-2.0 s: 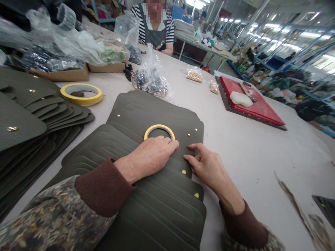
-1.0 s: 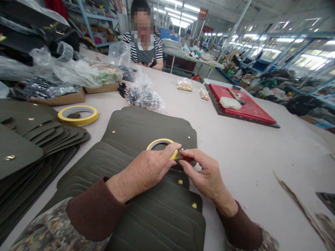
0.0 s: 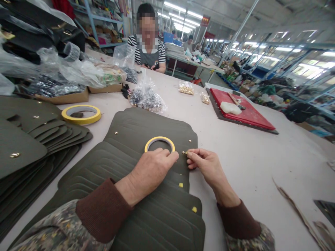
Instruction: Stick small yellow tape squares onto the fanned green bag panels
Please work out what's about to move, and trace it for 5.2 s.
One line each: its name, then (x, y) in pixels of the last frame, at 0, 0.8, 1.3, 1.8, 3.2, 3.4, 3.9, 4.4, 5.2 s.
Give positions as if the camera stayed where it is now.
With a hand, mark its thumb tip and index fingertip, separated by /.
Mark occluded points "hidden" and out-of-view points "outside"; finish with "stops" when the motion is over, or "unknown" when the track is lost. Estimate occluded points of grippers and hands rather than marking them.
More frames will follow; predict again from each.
yellow tape roll: (160, 147) (158, 149) (156, 137) (157, 138) (164, 149) (163, 149) (166, 148) (162, 148) (162, 150)
small yellow tape square: (187, 153) (183, 153) (180, 158) (180, 158) hidden hidden hidden hidden hidden
small yellow tape square: hidden hidden hidden hidden hidden (178, 158) (183, 158) (192, 165) (188, 167)
left hand: (172, 162)/(172, 163) (170, 162)/(171, 163) (169, 150)/(169, 151) (168, 150)/(171, 150) (173, 162)/(180, 150) (174, 162)/(177, 160) (177, 159)/(177, 162) (175, 160)/(175, 160) (176, 164)/(176, 165)
right hand: (187, 153)/(186, 155) (187, 153)/(187, 154) (189, 155)/(186, 154) (183, 158)/(178, 159) (182, 161)/(177, 162) (184, 162)/(179, 164) (185, 160)/(183, 163) (193, 164)/(193, 166) (192, 166)/(192, 163)

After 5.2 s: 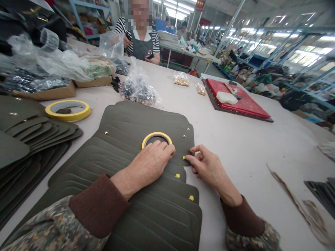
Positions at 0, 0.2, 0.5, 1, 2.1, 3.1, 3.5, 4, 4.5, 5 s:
yellow tape roll: (157, 142) (158, 142) (163, 139) (163, 143) (162, 143) (154, 139) (154, 136) (153, 127) (154, 132) (155, 133)
small yellow tape square: hidden hidden hidden (176, 148) (189, 144) (185, 143) (183, 142) (182, 145) (182, 154) (182, 160)
left hand: (171, 156)/(172, 156) (172, 155)/(172, 156) (171, 153)/(176, 153) (173, 155)/(180, 143) (172, 152)/(175, 156) (166, 152)/(166, 153) (167, 148)/(167, 150) (161, 139)/(167, 139) (164, 143)/(166, 145) (164, 144)/(167, 148)
right hand: (188, 157)/(188, 154) (187, 159)/(186, 161) (184, 160)/(182, 164) (182, 154)/(177, 152) (188, 143)/(190, 146) (187, 142)/(188, 145) (184, 143)/(182, 145) (193, 141)/(186, 137) (186, 153)/(182, 154) (190, 143)/(182, 138)

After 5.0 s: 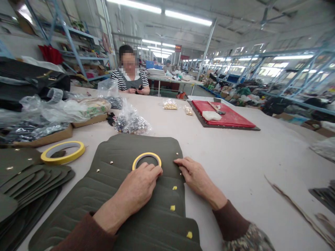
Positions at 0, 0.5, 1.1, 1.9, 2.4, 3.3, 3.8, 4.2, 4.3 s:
yellow tape roll: (147, 163) (152, 168) (151, 167) (157, 171) (153, 166) (154, 167) (156, 171) stops
small yellow tape square: hidden hidden (165, 173) (180, 171) (183, 174) (180, 173) hidden hidden hidden
left hand: (157, 174)/(161, 178) (160, 176)/(167, 159) (161, 176)/(166, 177) (166, 182)/(170, 187) (165, 179)/(165, 181) (166, 179)/(167, 181) (169, 181)/(172, 164) (168, 179)/(171, 178) (168, 177)/(170, 180)
right hand: (183, 168)/(175, 164) (172, 176)/(166, 168) (175, 176)/(168, 182) (180, 171)/(183, 175) (183, 174)/(185, 177) (182, 174)/(182, 177) (175, 178)/(170, 174) (177, 179)/(173, 181) (176, 179)/(173, 181)

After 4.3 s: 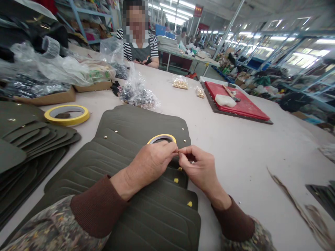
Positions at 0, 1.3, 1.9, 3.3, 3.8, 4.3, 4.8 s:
yellow tape roll: (162, 144) (153, 140) (149, 128) (157, 141) (157, 139) (161, 139) (157, 140)
small yellow tape square: (178, 151) (184, 142) (179, 147) hidden hidden hidden hidden
small yellow tape square: hidden hidden hidden hidden (171, 149) (183, 142) (181, 154)
left hand: (175, 153)/(175, 156) (166, 152)/(166, 153) (160, 139)/(161, 140) (166, 150)/(173, 138) (164, 149)/(167, 154) (173, 154)/(173, 158) (168, 153)/(168, 155)
right hand: (182, 155)/(179, 157) (184, 142)/(184, 146) (186, 143)/(183, 142) (176, 151)/(172, 146) (179, 152)/(173, 153) (186, 145)/(185, 148) (183, 154)/(183, 157)

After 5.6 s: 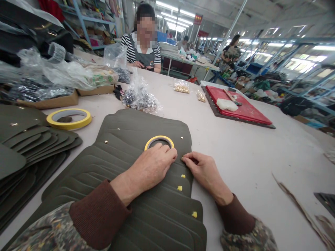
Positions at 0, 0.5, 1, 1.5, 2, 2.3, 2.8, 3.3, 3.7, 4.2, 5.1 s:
yellow tape roll: (160, 146) (163, 147) (163, 146) (155, 141) (155, 143) (154, 144) (154, 138) (160, 142) (160, 143) (156, 137) (157, 140)
small yellow tape square: hidden hidden (177, 153) (184, 143) (179, 143) (179, 144) (179, 159) (179, 159) (179, 159) (179, 159) hidden
small yellow tape square: hidden hidden hidden hidden hidden hidden hidden hidden (173, 150) (187, 145) (184, 153)
left hand: (172, 159)/(172, 162) (175, 158)/(185, 143) (173, 156)/(177, 155) (169, 154)/(168, 156) (167, 156)/(167, 158) (168, 156)/(167, 158) (166, 148)/(171, 144) (171, 152)/(173, 139) (170, 152)/(173, 152) (169, 149)/(170, 150) (167, 153)/(169, 154)
right hand: (185, 159)/(183, 161) (185, 157)/(182, 152) (183, 157)/(178, 159) (184, 143)/(185, 146) (181, 143)/(179, 145) (183, 145)/(181, 147) (184, 152)/(181, 154) (182, 151)/(177, 146) (180, 153)/(174, 154) (187, 145)/(187, 146) (185, 155)/(184, 154)

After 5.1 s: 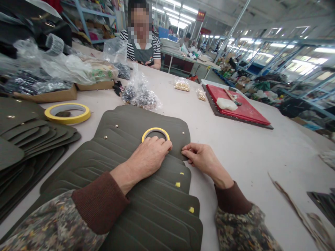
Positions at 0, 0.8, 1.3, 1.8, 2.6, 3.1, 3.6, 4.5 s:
yellow tape roll: (156, 137) (160, 138) (160, 141) (160, 140) (153, 137) (153, 138) (152, 132) (145, 132)
small yellow tape square: hidden hidden (173, 147) (175, 146) (182, 141) (181, 141) (180, 147) (180, 147)
left hand: (166, 151)/(168, 152) (171, 148)/(176, 142) (170, 150)/(174, 145) (171, 149)/(170, 154) (164, 150)/(165, 153) (164, 151)/(166, 153) (161, 141)/(164, 143) (155, 142)/(158, 143)
right hand: (184, 152)/(182, 151) (185, 155)/(181, 160) (179, 151)/(176, 153) (178, 146)/(179, 149) (182, 141)/(182, 143) (182, 141)/(181, 144) (183, 139)/(182, 140) (184, 134)/(185, 136)

